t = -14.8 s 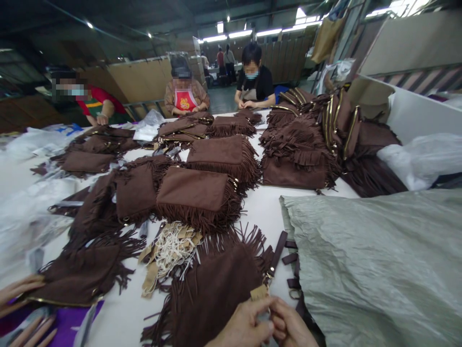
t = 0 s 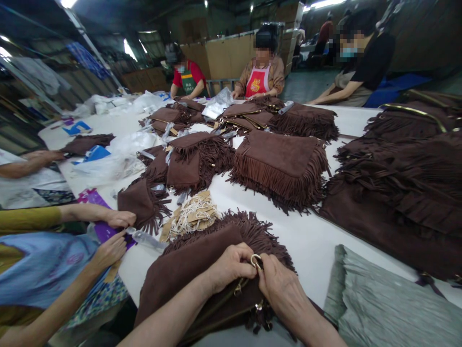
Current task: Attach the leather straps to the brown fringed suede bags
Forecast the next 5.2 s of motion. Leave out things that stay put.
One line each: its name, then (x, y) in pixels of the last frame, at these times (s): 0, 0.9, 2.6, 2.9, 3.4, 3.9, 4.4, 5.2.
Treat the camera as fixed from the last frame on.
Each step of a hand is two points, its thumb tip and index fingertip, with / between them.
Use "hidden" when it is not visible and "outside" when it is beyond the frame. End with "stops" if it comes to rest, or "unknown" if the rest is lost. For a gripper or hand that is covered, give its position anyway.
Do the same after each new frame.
brown leather strap with gold clasps: (261, 268) (287, 223) (270, 235) stops
brown leather strap with gold clasps: hidden hidden (307, 333) outside (302, 341) (297, 326) (292, 305) (280, 279)
left hand: (254, 275)/(256, 273) (261, 289)/(272, 283) outside (301, 319)/(296, 346) (300, 317)/outside (270, 295)/(272, 289) (265, 281)/(268, 288) (264, 282)/(269, 272)
right hand: (264, 265)/(259, 264) (274, 246)/(261, 247) (300, 333)/(290, 307) outside/(292, 317) (292, 334)/(285, 312) (290, 321)/(280, 308) (284, 304)/(275, 293) (276, 279)/(273, 267)

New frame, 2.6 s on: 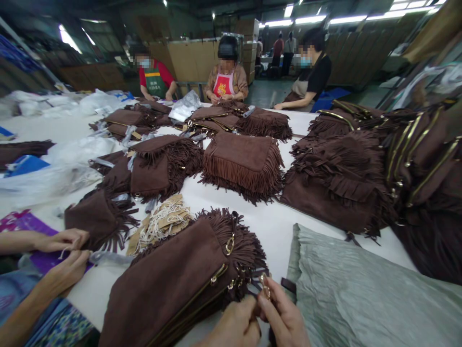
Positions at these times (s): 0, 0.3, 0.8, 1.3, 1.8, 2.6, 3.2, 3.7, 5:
brown leather strap with gold clasps: (266, 293) (266, 304) (261, 300) (259, 292) (253, 276) (242, 258) (282, 258) (251, 230) (251, 230)
left hand: (264, 323)/(266, 324) (261, 284)/(259, 308) (260, 282)/(258, 311) (238, 274)/(240, 269) (234, 263)/(237, 269) (233, 265)/(236, 255) (238, 279)/(247, 276) (231, 280)/(238, 268) (272, 311)/(268, 314)
right hand: (261, 296)/(256, 280) (261, 309)/(258, 287) (257, 301)/(253, 286) (256, 291)/(249, 284) (251, 278)/(244, 272) (243, 260)/(241, 251) (246, 253)/(241, 256) (261, 264)/(255, 256) unknown

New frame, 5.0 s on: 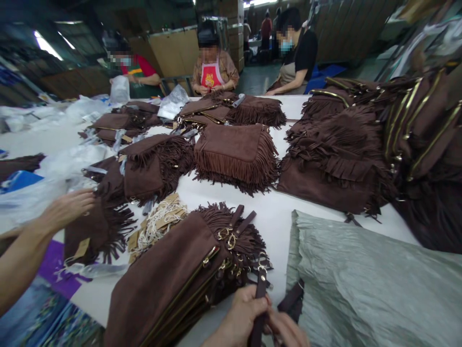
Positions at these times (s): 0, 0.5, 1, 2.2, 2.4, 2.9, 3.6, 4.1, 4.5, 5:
brown leather strap with gold clasps: (260, 304) (273, 315) (272, 309) (261, 295) (258, 285) (256, 285) (245, 263) (251, 262) (253, 264) (253, 273)
left hand: (270, 298)/(268, 301) (267, 334)/(270, 333) (259, 273)/(258, 294) (226, 254)/(224, 249) (227, 254)/(229, 249) (230, 250)/(228, 245) (216, 249)/(222, 248) (215, 246)/(222, 250) (213, 245)/(219, 248) (209, 247)/(215, 251)

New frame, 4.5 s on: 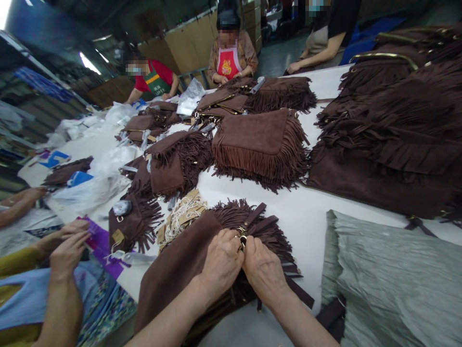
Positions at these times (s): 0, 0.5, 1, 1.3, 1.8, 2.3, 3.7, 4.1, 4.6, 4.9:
brown leather strap with gold clasps: (282, 275) (280, 283) (266, 200) (264, 211) stops
brown leather strap with gold clasps: hidden hidden hidden hidden outside (299, 323) (286, 321) (293, 310) (282, 295) (268, 268)
left hand: (235, 249)/(242, 252) (231, 250)/(237, 254) (243, 263)/(250, 258) (261, 276)/(256, 263) (260, 272)/(259, 260) (261, 273)/(260, 260) (278, 290)/(278, 314) (259, 269)/(259, 261) (253, 263)/(251, 262) (253, 259)/(253, 257)
right hand: (251, 251)/(245, 250) (248, 256)/(242, 256) (248, 231)/(245, 237) (277, 241)/(272, 236) (354, 314)/(337, 292) (311, 304)/(300, 290) (285, 315)/(278, 294) (291, 304)/(284, 291) (281, 290)/(274, 279) (268, 261)/(263, 258)

